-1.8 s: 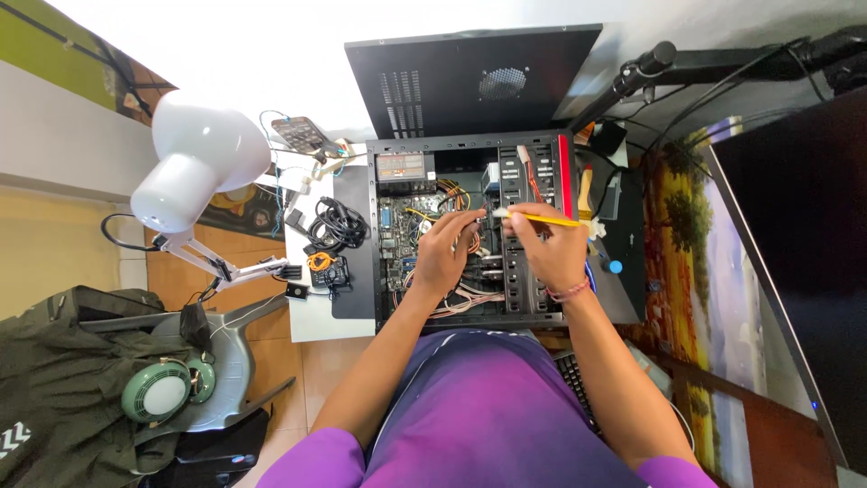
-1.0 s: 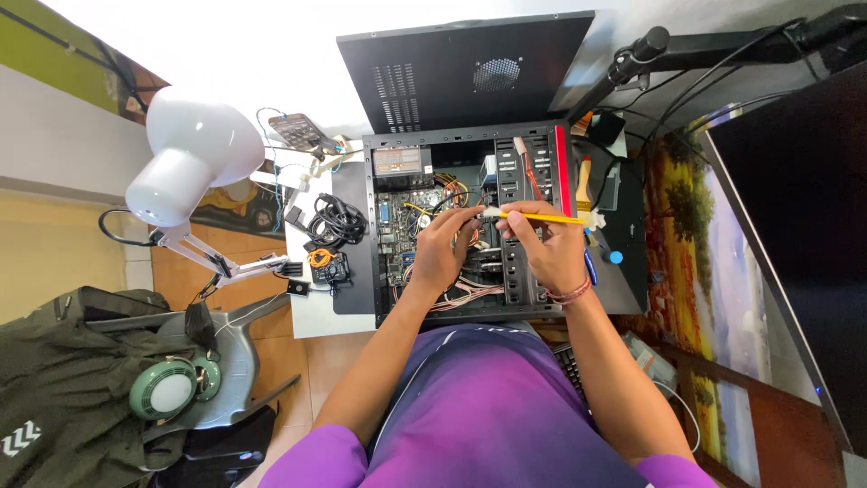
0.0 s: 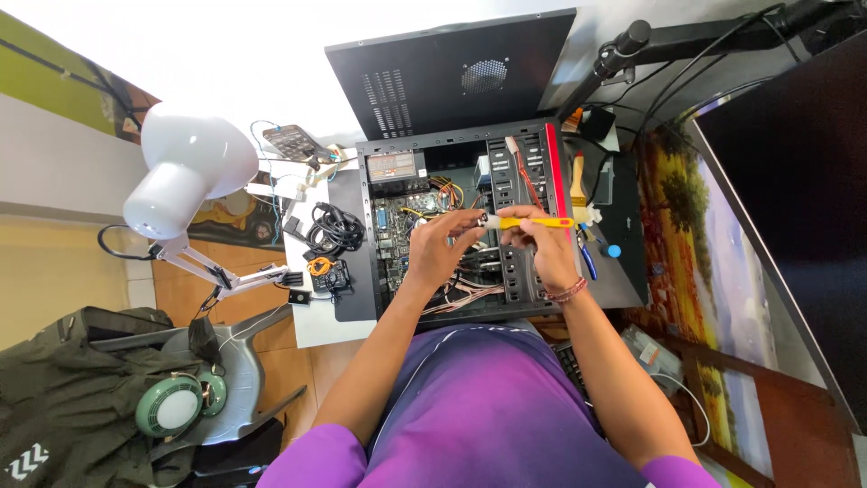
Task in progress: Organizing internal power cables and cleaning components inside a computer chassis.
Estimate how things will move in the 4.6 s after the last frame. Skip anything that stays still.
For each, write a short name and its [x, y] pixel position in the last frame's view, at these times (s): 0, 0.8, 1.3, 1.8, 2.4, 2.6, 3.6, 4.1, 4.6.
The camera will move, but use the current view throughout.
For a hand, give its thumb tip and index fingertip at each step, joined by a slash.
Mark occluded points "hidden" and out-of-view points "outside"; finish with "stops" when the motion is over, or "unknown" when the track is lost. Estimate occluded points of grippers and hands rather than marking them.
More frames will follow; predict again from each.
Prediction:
yellow-handled brush: [530, 222] [531, 218] [540, 209] [534, 208] [525, 212] [519, 217] [528, 199] [539, 193] [532, 199]
black cable with connector: [481, 221] [484, 217] [483, 204] stops
left hand: [481, 232]/[478, 210] [485, 225]/[485, 206] [482, 216]/[482, 197] [480, 215]/[479, 193] [477, 213]/[480, 194] stops
right hand: [528, 222]/[502, 217] [526, 217]/[504, 214] [537, 213]/[525, 200] [529, 211]/[517, 197] [520, 215]/[506, 201] [514, 219]/[501, 208] [524, 202]/[508, 190] [534, 190]/[517, 190] [532, 193]/[512, 198]

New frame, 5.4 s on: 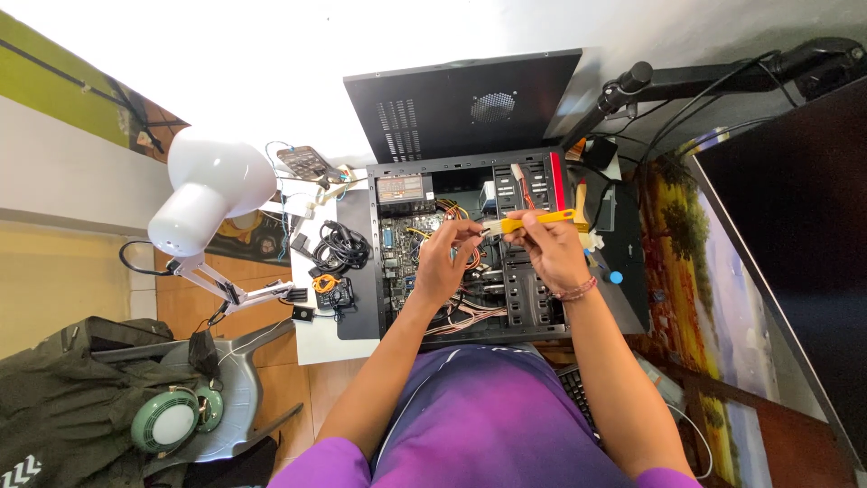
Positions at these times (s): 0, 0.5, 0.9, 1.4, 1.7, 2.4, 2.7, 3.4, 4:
yellow-handled brush: [528, 221] [529, 223] [549, 207] [555, 206] [563, 215] [566, 218] [569, 210] [550, 234] [500, 260]
black cable with connector: [481, 232] [481, 235] [486, 234] [507, 232] [512, 227] [514, 228] [516, 233] [513, 241] [450, 239]
left hand: [479, 240]/[476, 230] [481, 240]/[478, 228] [480, 240]/[478, 228] [510, 239]/[502, 214] [516, 234]/[503, 199] [519, 235]/[504, 193] [520, 237]/[511, 201] [514, 246]/[506, 216] [445, 233]/[442, 212]
right hand: [531, 217]/[512, 218] [531, 218]/[513, 221] [551, 199]/[531, 207] [543, 207]/[536, 202] [551, 214]/[546, 210] [553, 213]/[548, 204] [560, 209]/[550, 207] [549, 221]/[533, 238] [485, 274]/[491, 250]

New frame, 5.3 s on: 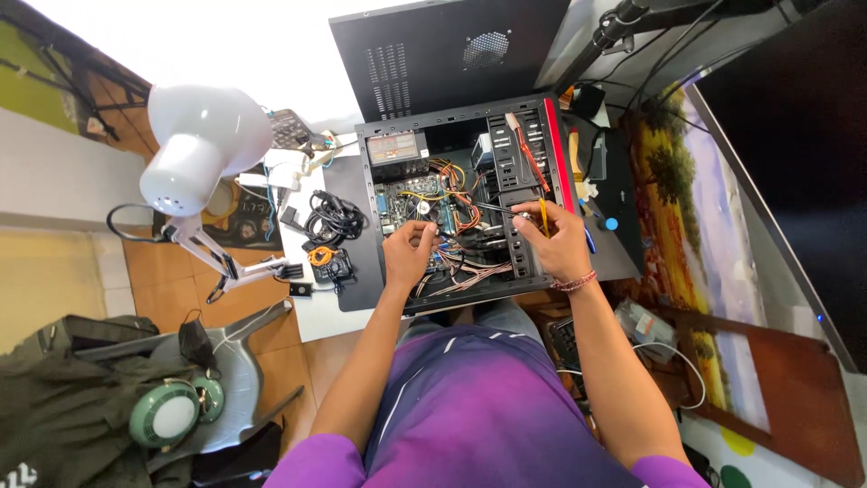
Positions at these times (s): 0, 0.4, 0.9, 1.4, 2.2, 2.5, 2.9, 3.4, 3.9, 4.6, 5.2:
yellow-handled brush: [543, 217] [518, 220] [497, 203] [502, 198] hidden hidden hidden hidden [531, 231] stops
black cable with connector: [477, 225] [469, 226] [476, 217] [474, 221] [472, 211] [469, 202] [483, 203] [476, 195] [476, 177] [475, 173] [443, 172]
left hand: [434, 226]/[435, 227] [448, 225]/[446, 217] [460, 229]/[461, 222] [458, 226]/[460, 217] [462, 210]/[461, 206] [444, 198]/[439, 202] [464, 199]/[466, 198] [461, 179]/[420, 147] [463, 194]/[475, 215] [489, 188]/[512, 178] [456, 169]/[460, 159]
right hand: [516, 221]/[515, 212] [494, 225]/[488, 218] [505, 215]/[494, 193] [500, 217]/[499, 203] [481, 223]/[479, 205] [499, 205]/[496, 200] [502, 200]/[507, 183] [489, 199]/[486, 192] [487, 160]/[476, 145] [469, 189]/[468, 186] [467, 194]/[476, 203]

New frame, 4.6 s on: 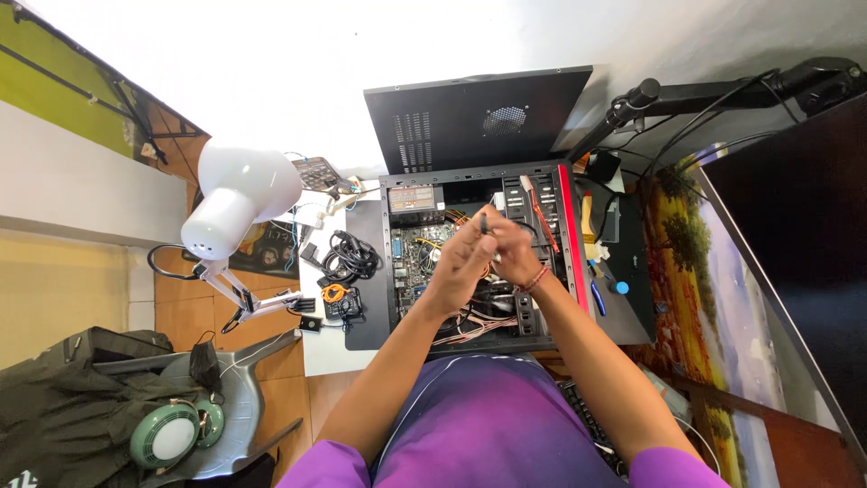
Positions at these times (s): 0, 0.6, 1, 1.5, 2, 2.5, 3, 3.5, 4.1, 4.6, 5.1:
black cable with connector: [485, 228] [455, 224] [468, 247] [451, 242] [458, 243] [465, 245] [493, 259] [491, 263] [488, 248] [495, 257] [485, 274]
left hand: [496, 245]/[519, 237] [467, 224]/[472, 214] [463, 227]/[484, 197] [468, 230]/[480, 205] [463, 227]/[463, 202] [469, 233]/[471, 207] [491, 258]/[491, 271] [500, 271]/[509, 292] [478, 261]/[492, 286] [490, 274]/[492, 303] [489, 272]/[499, 306]
right hand: [479, 241]/[478, 237] [476, 245]/[484, 254] [481, 252]/[472, 249] [477, 254]/[478, 255] [478, 257]/[482, 250] [485, 258]/[492, 258] [504, 256]/[508, 253] [503, 254]/[507, 246] [521, 227]/[513, 214] [516, 226]/[515, 224] [497, 243]/[494, 251]

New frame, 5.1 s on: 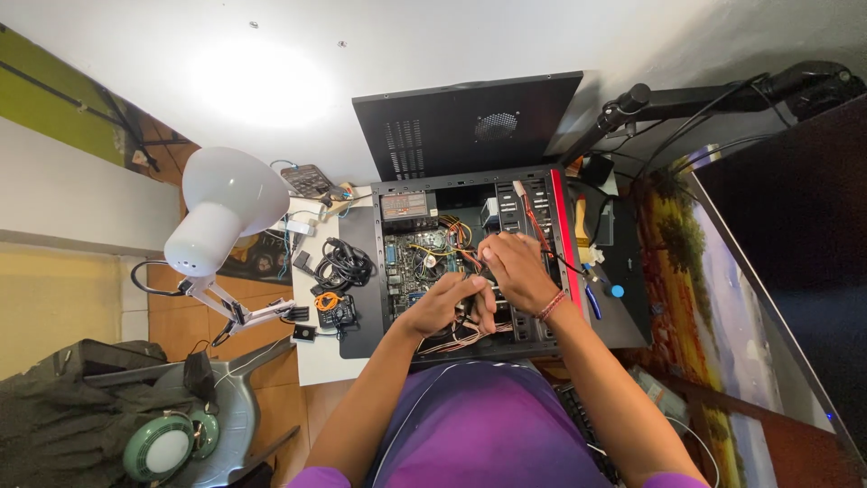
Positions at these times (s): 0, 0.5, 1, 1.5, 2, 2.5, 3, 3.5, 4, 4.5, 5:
black cable with connector: [477, 282] [458, 256] [443, 245] [456, 252] [479, 273] [460, 264] [461, 269] [457, 266] [461, 276] [470, 282] [481, 277]
left hand: [480, 281]/[491, 315] [449, 240]/[480, 232] [438, 234]/[441, 203] [456, 246]/[462, 225] [486, 277]/[497, 296] [450, 251]/[472, 274] [454, 255]/[471, 277] [452, 256]/[472, 272] [466, 265]/[475, 285] [459, 261]/[465, 291] [469, 263]/[464, 292]
right hand: [488, 251]/[485, 257] [478, 268]/[473, 270] [484, 258]/[489, 264] [487, 267]/[492, 258] [494, 265]/[491, 254] [490, 277]/[475, 259] [494, 248]/[491, 245] [477, 266]/[485, 286] [464, 311]/[461, 254] [488, 280]/[468, 260] [502, 273]/[475, 265]

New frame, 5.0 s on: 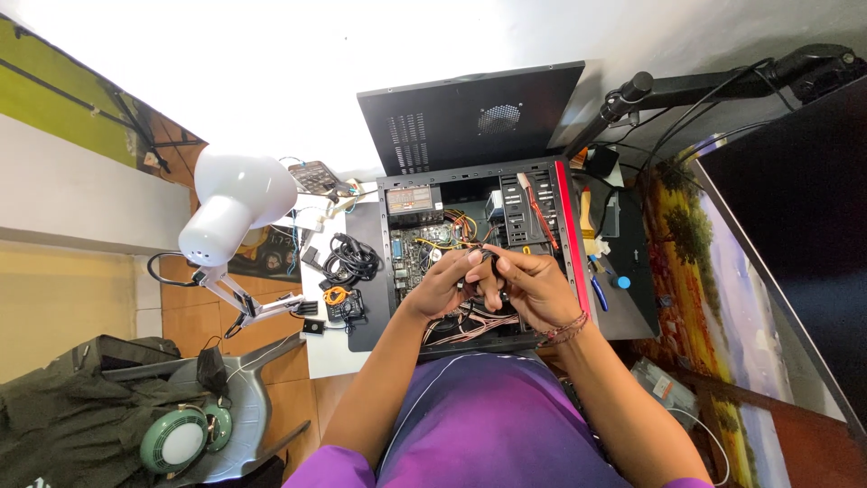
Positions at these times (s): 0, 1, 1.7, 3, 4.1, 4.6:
black cable with connector: [485, 264] [493, 246] [502, 246] [500, 247] [497, 253] [490, 256]
left hand: [473, 251]/[468, 279] [485, 242]/[475, 232] [496, 262]/[493, 238] [487, 246]/[496, 222] [484, 259]/[485, 248] [475, 249]/[477, 249]
right hand: [506, 260]/[479, 253] [507, 239]/[501, 221] [519, 235]/[513, 217] [496, 244]/[499, 231] [505, 252]/[497, 233] [482, 262]/[479, 238]

